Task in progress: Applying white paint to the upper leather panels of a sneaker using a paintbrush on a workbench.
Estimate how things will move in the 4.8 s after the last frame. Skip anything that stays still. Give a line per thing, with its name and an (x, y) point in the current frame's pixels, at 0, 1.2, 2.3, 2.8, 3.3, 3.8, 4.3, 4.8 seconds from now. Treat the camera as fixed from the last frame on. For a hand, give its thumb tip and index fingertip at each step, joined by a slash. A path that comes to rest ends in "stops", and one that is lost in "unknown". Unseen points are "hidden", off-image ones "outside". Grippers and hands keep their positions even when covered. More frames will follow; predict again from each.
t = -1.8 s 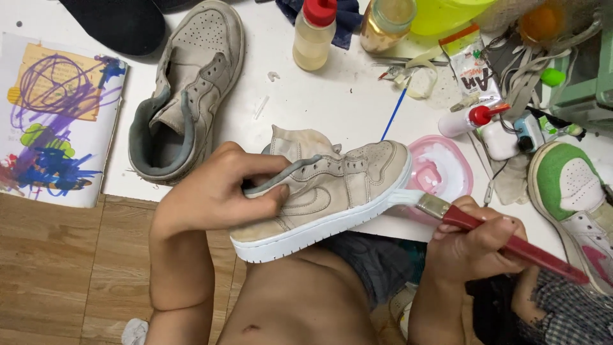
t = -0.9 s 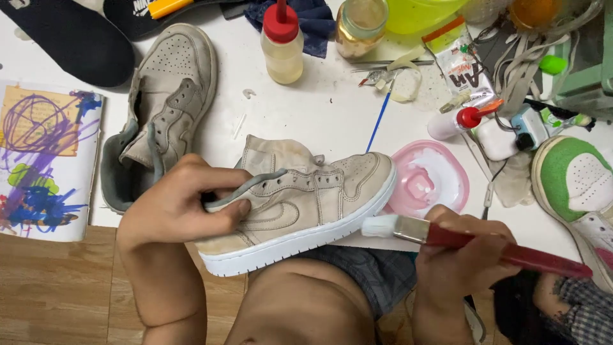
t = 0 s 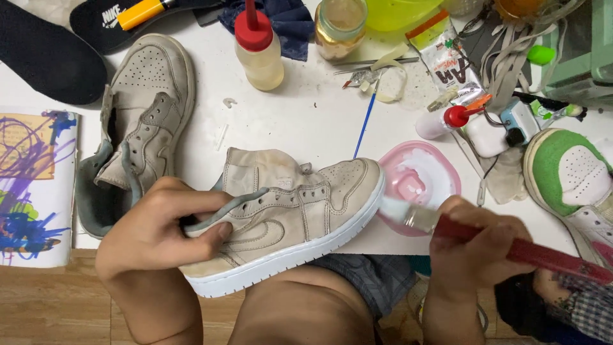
wide red-handled paintbrush: (498, 243) (495, 240) (461, 273) (488, 185) (493, 220) (488, 236) (481, 266) (427, 302)
left hand: (230, 227)/(206, 233) (243, 253)/(231, 252) (239, 249)/(238, 242) (238, 252)/(241, 246) (239, 250)/(249, 237) (239, 249)/(248, 242) (241, 249)/(257, 230) (242, 256)/(241, 254)
right hand: (498, 222)/(467, 232) (493, 218)/(460, 231) (442, 257)/(428, 240) (486, 158)/(465, 189) (507, 199)/(479, 218) (494, 208)/(462, 225) (478, 237)/(437, 251) (418, 286)/(410, 271)

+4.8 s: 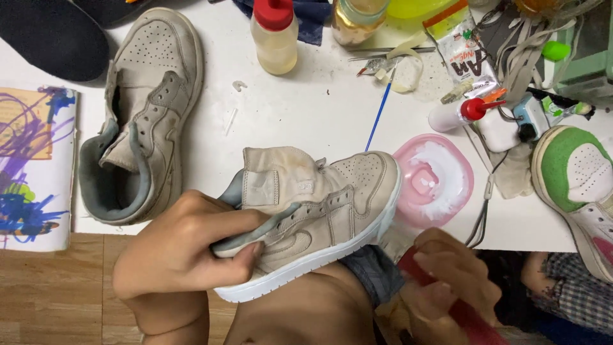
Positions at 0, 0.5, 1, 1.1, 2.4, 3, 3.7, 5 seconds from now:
beige sneaker with white-painted sole: (306, 219) (303, 238) (258, 191) (258, 180) (292, 167) (278, 158) (284, 155) (282, 159)
wide red-handled paintbrush: (443, 295) outside (516, 328) (519, 320) (519, 235) (513, 224) (493, 218) (455, 207)
left hand: (259, 246)/(256, 244) (265, 254)/(239, 264) (235, 238)/(214, 257) (240, 232)/(222, 247) (286, 265)/(268, 218) (245, 213)/(242, 187) (237, 200)/(234, 166) (270, 243)/(264, 213)
right hand: (435, 279)/(424, 264) outside (554, 316)/(526, 274) (551, 307)/(529, 274) (532, 237)/(508, 224) (534, 232)/(515, 215) (516, 218)/(530, 219) (482, 206)/(490, 214)

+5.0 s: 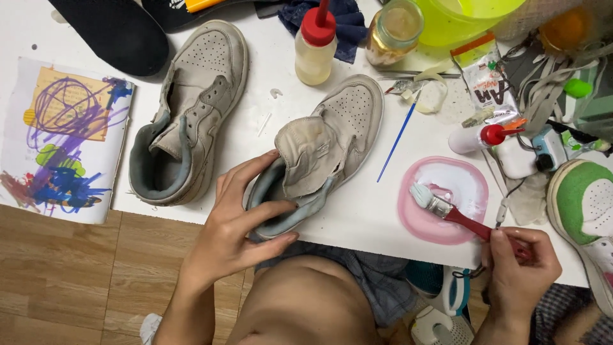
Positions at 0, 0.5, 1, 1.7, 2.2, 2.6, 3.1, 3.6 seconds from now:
left hand: (296, 234)/(294, 205) (233, 221)/(266, 195) (237, 214)/(266, 191) (234, 210)/(264, 190) (236, 208)/(263, 191) (239, 208)/(265, 191) stops
right hand: (497, 227)/(504, 237) (514, 231)/(504, 231) outside outside outside outside outside outside

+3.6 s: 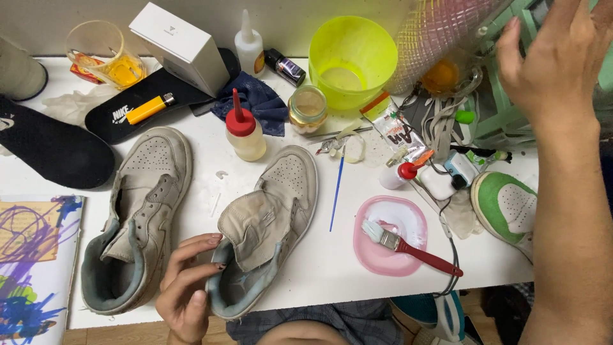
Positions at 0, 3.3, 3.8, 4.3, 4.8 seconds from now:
left hand: (198, 293)/(221, 269) (199, 293)/(223, 270) (199, 292)/(222, 270) (205, 300)/(225, 272) (269, 302)/(256, 273)
right hand: (517, 16)/outside (541, 18)/(571, 5) unknown

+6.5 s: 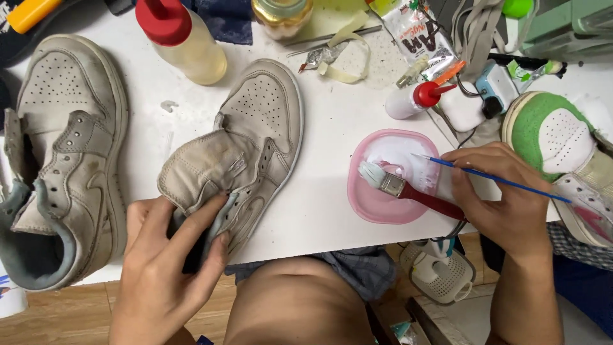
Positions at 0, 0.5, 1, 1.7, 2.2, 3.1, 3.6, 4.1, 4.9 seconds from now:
beige sneaker with white-painted sole: (232, 171) (236, 153) (219, 163) (214, 154) stops
thin blue paintbrush: (493, 177) (497, 183) (449, 226) (320, 258) (300, 275) (291, 274) (284, 282) (287, 277) (290, 282)
left hand: (223, 235)/(222, 197) (239, 215)/(235, 173) (197, 209)/(194, 157) (192, 204)/(193, 157) (192, 205)/(193, 155) stops
right hand: (454, 168)/(460, 163) (476, 174)/(477, 173) (434, 227)/(410, 208) (307, 255)/(307, 248) (296, 270)/(300, 268) (288, 275)/(292, 268) (281, 279)/(286, 273) (284, 279)/(288, 271) (285, 285)/(291, 274)

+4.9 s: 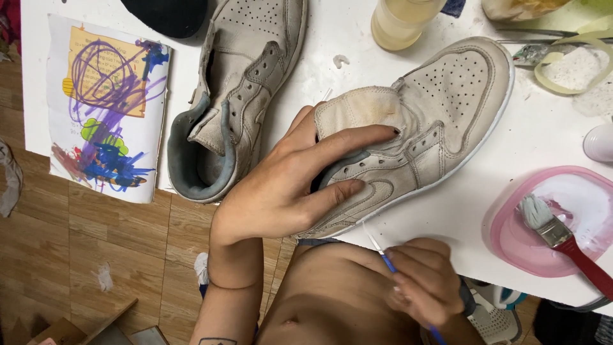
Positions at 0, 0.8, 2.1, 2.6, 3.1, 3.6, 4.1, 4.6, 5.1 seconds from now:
beige sneaker with white-painted sole: (400, 140) (401, 142) (400, 143) (418, 147) (466, 176) (456, 169) (457, 173) (466, 168) (465, 165)
thin blue paintbrush: (406, 289) (423, 286) (410, 291) outside outside outside outside (505, 309) (504, 305)
left hand: (360, 184)/(386, 130) (361, 184)/(386, 132) (362, 186)/(388, 133) (384, 200)/(412, 151) (432, 226)/(466, 177) (425, 216)/(451, 166) (423, 215)/(452, 166) (423, 213)/(456, 165) (419, 211)/(452, 163)
right hand: (399, 290)/(406, 281) (410, 283)/(417, 275) (398, 290)/(405, 280) outside outside outside outside (486, 299)/(478, 284) (488, 295)/(478, 282)

